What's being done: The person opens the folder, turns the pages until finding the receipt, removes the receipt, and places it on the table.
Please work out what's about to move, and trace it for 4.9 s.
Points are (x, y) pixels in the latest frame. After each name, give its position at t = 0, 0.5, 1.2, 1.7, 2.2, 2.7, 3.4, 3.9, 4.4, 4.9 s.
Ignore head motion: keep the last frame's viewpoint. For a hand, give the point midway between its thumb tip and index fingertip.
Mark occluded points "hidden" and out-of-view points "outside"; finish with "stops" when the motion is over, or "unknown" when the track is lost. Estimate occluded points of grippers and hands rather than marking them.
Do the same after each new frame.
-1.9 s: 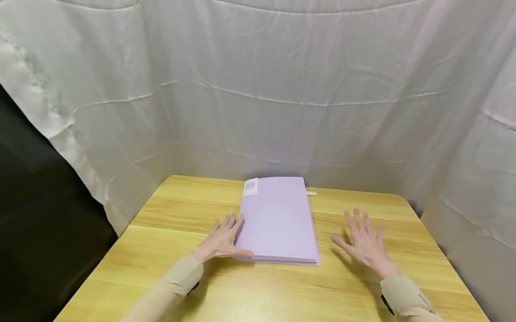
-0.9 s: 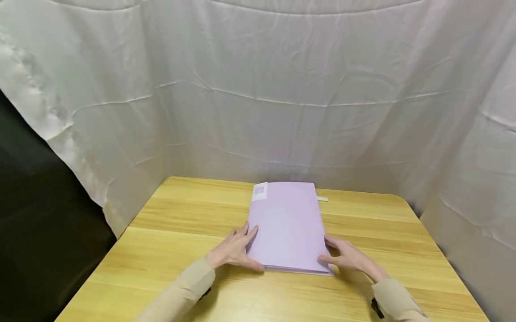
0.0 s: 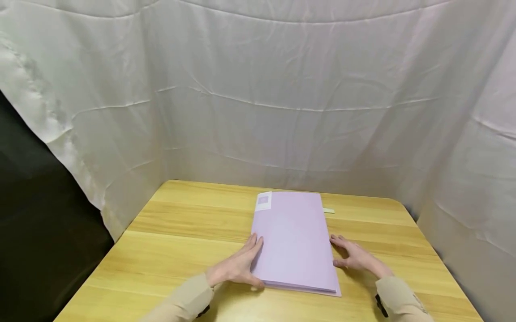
lilac folder: (293, 240) (295, 235) (294, 228) (283, 225) (268, 224) (256, 229) (252, 234) (250, 235) stops
left hand: (264, 261) (270, 256) (277, 244) (275, 232) (264, 220) (249, 210) (231, 208) (219, 211) (211, 208) (206, 210)

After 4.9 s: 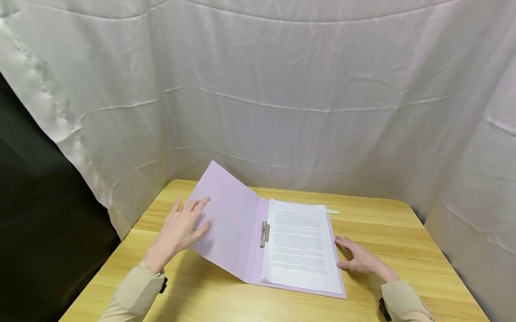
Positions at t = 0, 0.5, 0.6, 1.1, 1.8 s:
left hand: (211, 209) (220, 220) (222, 222) (230, 232) (252, 225)
right hand: (336, 252) (327, 243) (325, 242) (319, 239) (315, 237)

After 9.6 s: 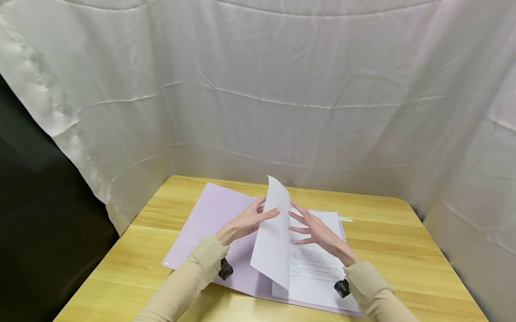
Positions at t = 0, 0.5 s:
left hand: (278, 202) (263, 209)

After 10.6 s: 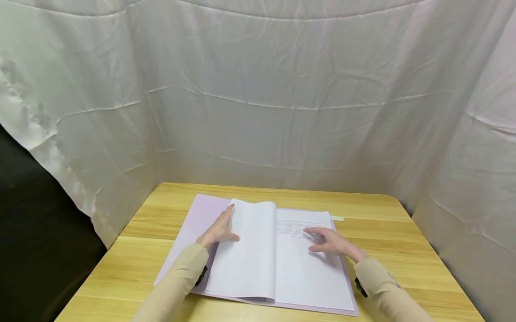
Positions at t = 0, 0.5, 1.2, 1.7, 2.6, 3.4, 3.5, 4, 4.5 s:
left hand: (238, 221) (238, 225) (241, 228) (245, 231) stops
right hand: (307, 240) (315, 231) (317, 221) (319, 216) (324, 210) (327, 207) (327, 207) (323, 210) (322, 210)

